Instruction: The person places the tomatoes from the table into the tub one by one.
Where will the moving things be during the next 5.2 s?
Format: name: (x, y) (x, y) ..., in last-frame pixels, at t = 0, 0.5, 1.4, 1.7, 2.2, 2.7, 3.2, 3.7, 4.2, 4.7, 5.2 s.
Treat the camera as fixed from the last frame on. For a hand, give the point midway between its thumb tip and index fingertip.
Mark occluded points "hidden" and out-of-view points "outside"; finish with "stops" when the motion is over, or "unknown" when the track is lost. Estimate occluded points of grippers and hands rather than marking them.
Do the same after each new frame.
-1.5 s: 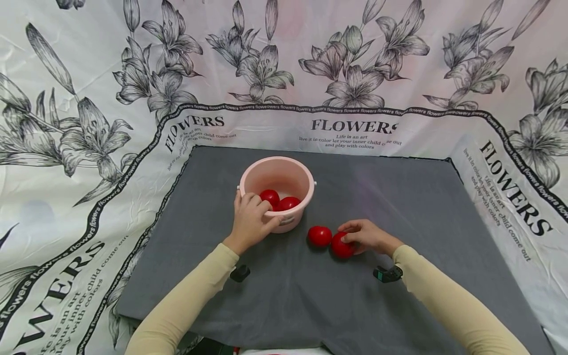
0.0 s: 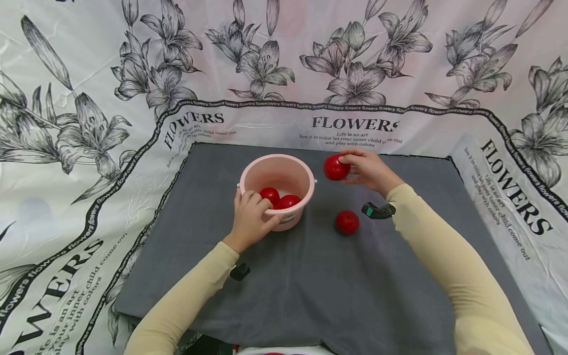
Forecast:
red tomato: (335, 167) (312, 163) (282, 176) (280, 179) (271, 193) stops
right hand: (341, 155) (318, 151) (284, 166) (283, 170) (285, 170) (291, 165) (347, 162) (371, 186) (359, 206) (352, 211) (352, 211)

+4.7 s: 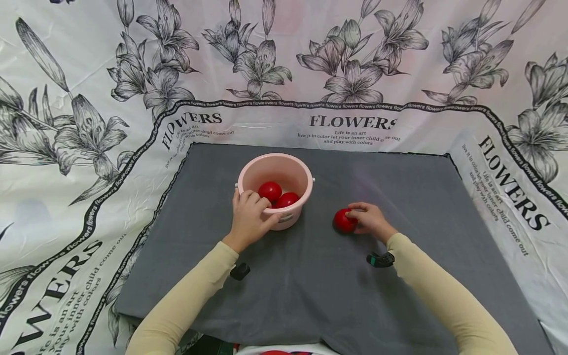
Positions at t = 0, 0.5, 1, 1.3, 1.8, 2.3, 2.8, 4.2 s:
red tomato: (345, 220) (345, 221) (344, 221) (348, 211) (351, 189) (334, 168) (300, 166) (281, 182)
right hand: (351, 210) (350, 209) (350, 210) (354, 201) (357, 180) (340, 157) (304, 156) (302, 166)

